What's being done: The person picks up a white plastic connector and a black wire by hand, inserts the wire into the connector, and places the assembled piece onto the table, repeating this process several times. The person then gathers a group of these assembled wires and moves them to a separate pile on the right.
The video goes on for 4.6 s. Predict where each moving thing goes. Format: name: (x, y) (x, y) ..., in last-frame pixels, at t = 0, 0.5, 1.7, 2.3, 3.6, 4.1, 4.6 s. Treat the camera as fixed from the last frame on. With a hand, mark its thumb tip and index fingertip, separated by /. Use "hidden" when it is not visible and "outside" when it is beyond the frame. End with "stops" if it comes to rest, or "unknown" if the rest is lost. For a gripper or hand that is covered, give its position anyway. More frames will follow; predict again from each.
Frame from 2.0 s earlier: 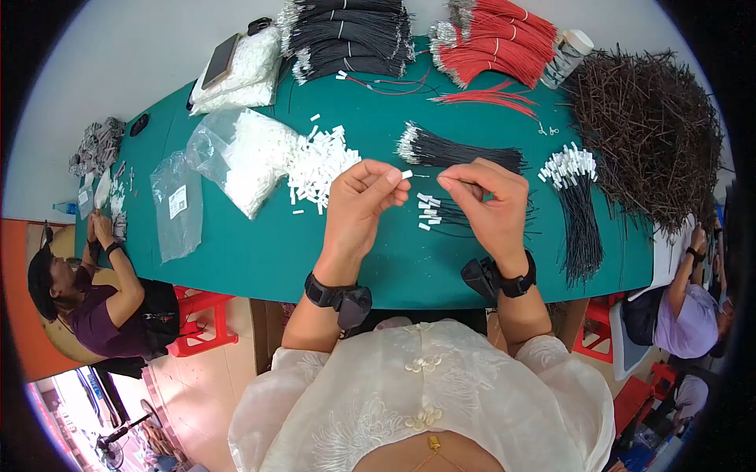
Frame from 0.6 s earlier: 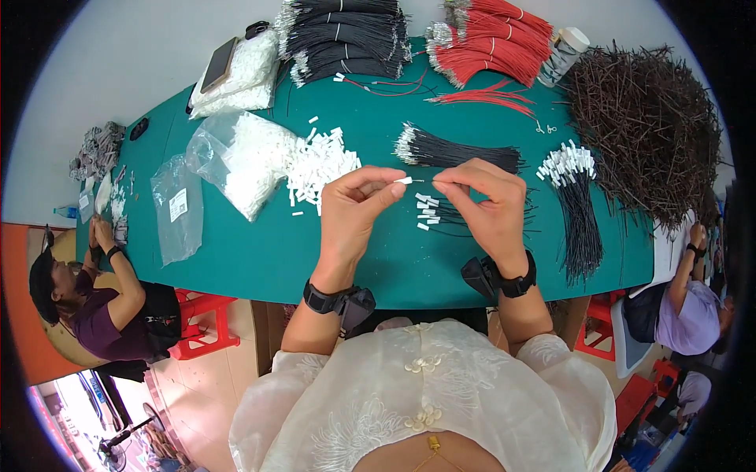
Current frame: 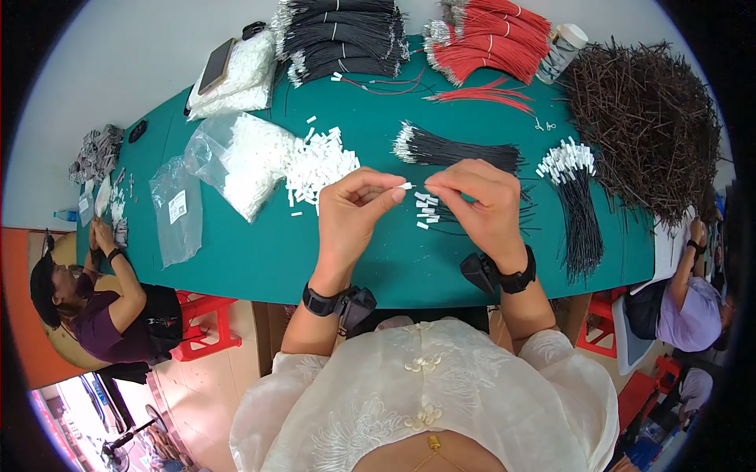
thin black wire: hidden hidden hidden (467, 156) (456, 177) stops
left hand: (401, 193)/(399, 179) (403, 198)/(403, 186) (353, 161)/(351, 150) (368, 141)/(368, 144) (405, 164)/(404, 161) stops
right hand: (436, 189)/(433, 181) (435, 191)/(433, 182) (451, 163)/(453, 152) (457, 154)/(458, 148) (428, 173)/(431, 168) stops

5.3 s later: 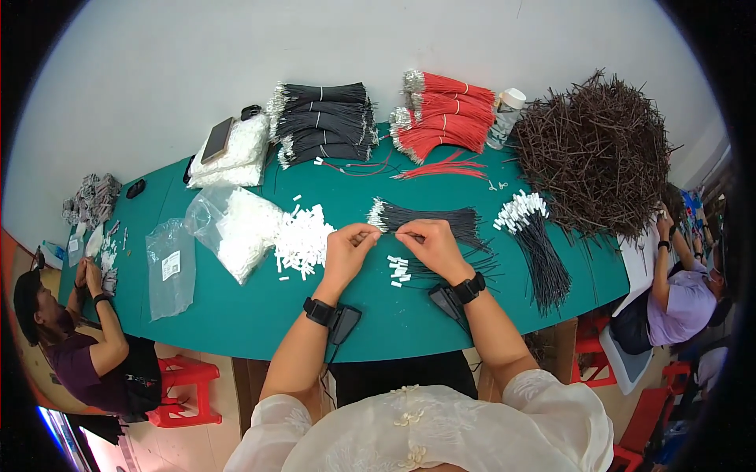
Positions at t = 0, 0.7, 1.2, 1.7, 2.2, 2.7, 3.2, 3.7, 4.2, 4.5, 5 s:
right hand: (401, 237)/(401, 233) (400, 241)/(399, 237) (394, 245)/(394, 241) (394, 240)/(395, 236) (404, 233)/(405, 230) (412, 231)/(412, 228) (415, 242)/(415, 235) stops

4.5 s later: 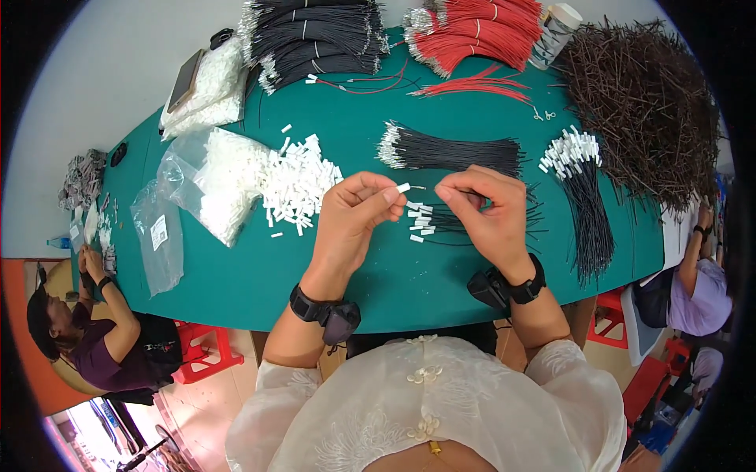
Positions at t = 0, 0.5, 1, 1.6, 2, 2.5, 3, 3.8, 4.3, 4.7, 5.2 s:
left hand: (390, 190)/(393, 186) (397, 193)/(395, 182) (400, 200)/(396, 182) (402, 197)/(400, 182) (404, 199)/(402, 189) (402, 199)/(404, 190) (400, 194)/(405, 187) (399, 198)/(396, 182) (398, 196)/(392, 182) (398, 198)/(393, 186) (404, 202)/(397, 193)

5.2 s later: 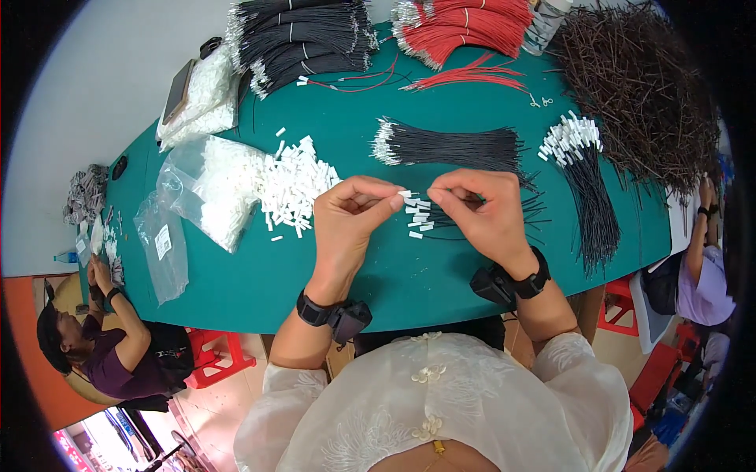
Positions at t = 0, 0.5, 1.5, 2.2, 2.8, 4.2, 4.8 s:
white plastic connector: (405, 194) (408, 195) (391, 229) stops
white plastic connector: hidden hidden hidden (374, 182) (399, 185) stops
thin black wire: hidden hidden (458, 158) (459, 181) (463, 186) stops
left hand: (399, 200)/(392, 190) (402, 201)/(396, 192) (350, 188)/(347, 176) (375, 187)/(372, 177) (397, 191)/(392, 179) (391, 184)/(391, 174) (392, 192)/(390, 175)
right hand: (434, 195)/(435, 190) (429, 198)/(428, 191) (457, 161)/(456, 152) (438, 179)/(437, 171) (431, 186)/(430, 181) stops

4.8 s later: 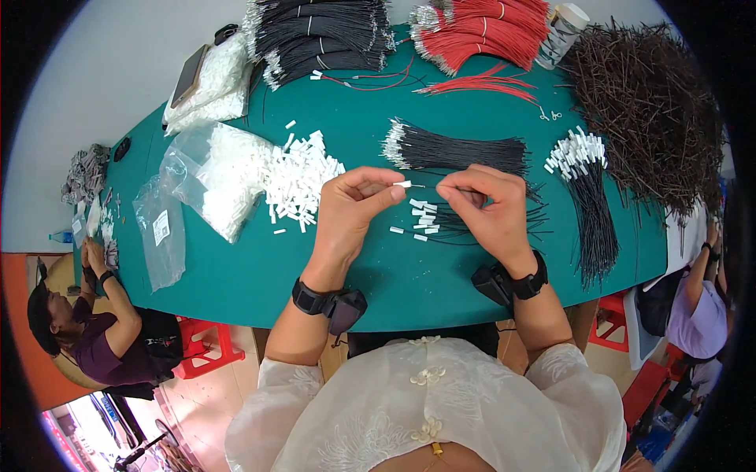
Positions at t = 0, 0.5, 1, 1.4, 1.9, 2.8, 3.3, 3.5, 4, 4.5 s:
white plastic connector: (403, 184) (408, 190) (413, 193) (416, 196) (416, 202) (421, 203) (430, 205) hidden hidden hidden
thin black wire: (475, 195) (474, 197) (473, 200) (471, 203) (468, 209) (472, 206) (477, 212) hidden hidden hidden
thin black wire: hidden hidden hidden hidden hidden hidden hidden hidden (469, 173) (467, 188)
left hand: (401, 192)/(399, 175) (405, 197)/(402, 184) (408, 198)/(407, 187) (410, 201)/(409, 189) (411, 196)/(409, 187) (411, 199)/(408, 196) (420, 212)/(417, 204) (360, 199)/(360, 186) (336, 200)/(343, 185) (338, 199)/(340, 186)

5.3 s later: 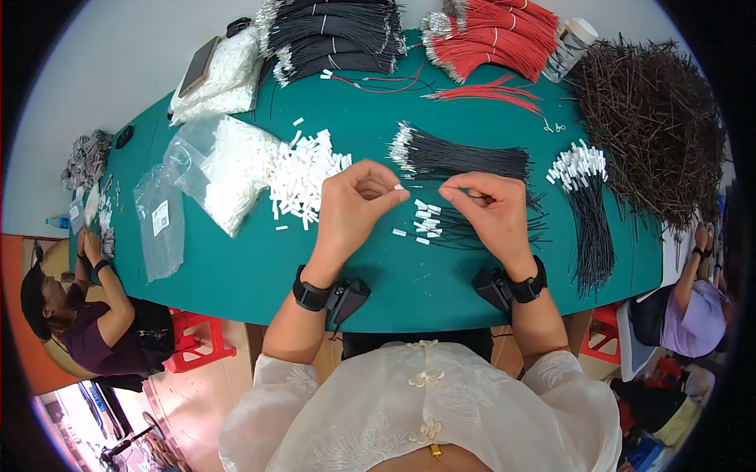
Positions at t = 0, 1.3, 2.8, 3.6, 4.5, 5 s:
white plastic connector: (399, 188) (415, 193) (413, 187) (421, 196) (437, 213) hidden
thin black wire: (475, 196) (475, 204) (480, 201) (478, 205) (487, 218) hidden
left hand: (405, 193)/(396, 182) (413, 194)/(415, 189) (412, 193)/(414, 179) (418, 200)/(417, 188) (432, 220)/(432, 206) (351, 191)/(353, 172)
right hand: (447, 194)/(448, 184) (442, 200)/(443, 191) (448, 195)/(448, 189) (443, 202)/(444, 197) (460, 218)/(461, 214) (451, 185)/(451, 176)

